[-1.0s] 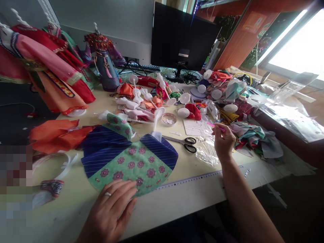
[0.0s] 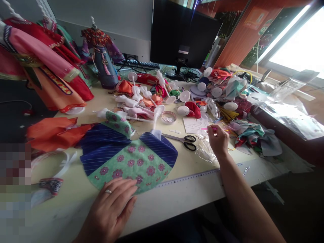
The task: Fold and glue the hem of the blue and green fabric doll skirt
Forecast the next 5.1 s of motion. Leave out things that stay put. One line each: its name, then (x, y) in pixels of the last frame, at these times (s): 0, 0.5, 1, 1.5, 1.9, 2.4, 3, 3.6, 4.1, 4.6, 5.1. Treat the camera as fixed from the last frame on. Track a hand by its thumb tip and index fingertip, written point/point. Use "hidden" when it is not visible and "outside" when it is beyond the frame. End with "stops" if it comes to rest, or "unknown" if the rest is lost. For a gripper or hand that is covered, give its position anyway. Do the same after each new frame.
pink craft pen: (209, 129) (211, 128) (215, 134) (174, 177) (168, 180) (166, 181) (167, 182) (168, 181) (170, 191) (166, 191) (166, 192)
left hand: (130, 194)/(139, 190) (130, 194)/(139, 188) (135, 201)/(139, 195) (145, 211)/(148, 205) (146, 210)/(147, 202) (146, 210)/(147, 202) (146, 211)/(148, 201) (149, 211)/(151, 195) (150, 210)/(152, 196) (149, 211)/(149, 200) (149, 210)/(149, 199)
right hand: (209, 127)/(208, 129) (212, 126)/(211, 128) (214, 131)/(213, 133) (178, 172)/(178, 176) (172, 177)/(172, 179) (168, 178)/(169, 180) (169, 178)/(170, 180) (170, 178)/(170, 181) (173, 194)/(168, 193) (170, 193)/(165, 194) (169, 193)/(165, 195)

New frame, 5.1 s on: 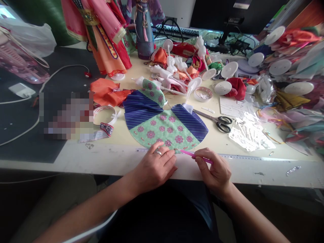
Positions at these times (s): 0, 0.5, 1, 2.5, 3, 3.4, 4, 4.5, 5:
pink craft pen: (195, 156) (195, 156) (198, 156) (198, 155) (197, 155) (221, 131) (264, 108) (262, 110) (261, 110)
right hand: (197, 159)/(195, 157) (197, 159)/(195, 158) (201, 159)/(197, 157) (200, 157)/(197, 156) (201, 158)/(196, 158) (225, 134)/(222, 133) (267, 106)/(263, 107) (265, 107)/(261, 108) (263, 106)/(259, 107)

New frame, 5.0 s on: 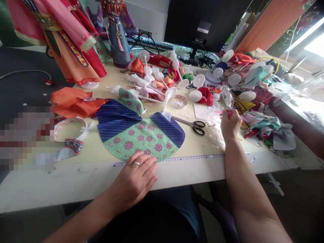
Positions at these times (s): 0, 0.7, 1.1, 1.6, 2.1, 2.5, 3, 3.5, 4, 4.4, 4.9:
pink craft pen: (225, 114) (225, 114) (227, 114) (230, 114) (203, 120) (173, 157) (168, 169) (167, 164) (156, 147) (152, 149) (153, 148)
left hand: (155, 175)/(158, 166) (154, 175)/(159, 166) (155, 175)/(158, 166) (154, 175)/(159, 166) (151, 170)/(155, 165) (147, 165)/(150, 161) (145, 164)/(148, 162) (142, 163)/(144, 165) (144, 165)/(147, 167) (146, 168)/(148, 170) (148, 168)/(149, 166)
right hand: (226, 111)/(223, 112) (226, 112)/(223, 112) (228, 112)/(225, 112) (229, 111)/(229, 112) (210, 116)/(208, 118) (181, 154)/(177, 154) (174, 171)/(167, 170) (174, 165)/(169, 163) (157, 165)/(152, 166) (152, 166)/(148, 167) (154, 166)/(150, 167)

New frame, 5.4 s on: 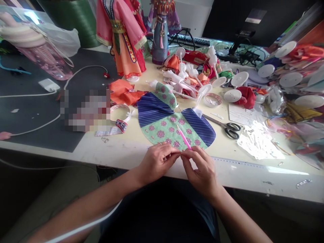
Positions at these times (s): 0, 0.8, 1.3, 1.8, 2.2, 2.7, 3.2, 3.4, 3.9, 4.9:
pink craft pen: (185, 140) (184, 140) (184, 140) (190, 137) (189, 137) (186, 141) (182, 142) (182, 141) (193, 140) (185, 158)
left hand: (179, 154)/(180, 155) (178, 153)/(178, 157) (178, 156)/(177, 160) (175, 145)/(174, 146) (177, 147)/(175, 141) (177, 145)/(173, 139) (174, 143)/(170, 135) (173, 143)/(170, 134) (172, 141)/(167, 133) (170, 139)/(166, 132)
right hand: (184, 156)/(181, 156) (183, 155)/(181, 158) (184, 157)/(183, 160) (188, 152)/(184, 152) (185, 154)/(178, 145) (181, 157)/(176, 146) (178, 156)/(174, 145) (178, 156)/(175, 145) (185, 157)/(181, 145) (188, 167)/(182, 159)

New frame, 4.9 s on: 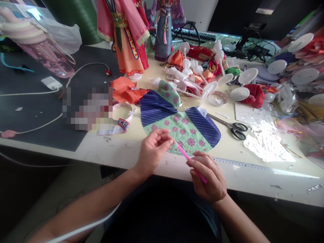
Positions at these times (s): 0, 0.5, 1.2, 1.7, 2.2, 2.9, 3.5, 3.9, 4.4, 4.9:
pink craft pen: (190, 160) (190, 160) (200, 158) (221, 157) (220, 159) (219, 158) (218, 158) (218, 158) (219, 158) (220, 160)
left hand: (174, 140)/(169, 132) (174, 140)/(169, 133) (174, 140)/(170, 134) (185, 157)/(189, 151) (199, 166)/(198, 163) (198, 167)/(196, 165) (199, 167)/(197, 165) (200, 169)/(198, 162) stops
right hand: (192, 169)/(187, 162) (193, 169)/(187, 162) (202, 165)/(199, 157) (223, 160)/(219, 155) (222, 161)/(220, 158) (220, 160)/(218, 158) (221, 159)/(218, 158) (220, 159)/(218, 159) (221, 160)/(217, 159) (222, 162)/(219, 159)

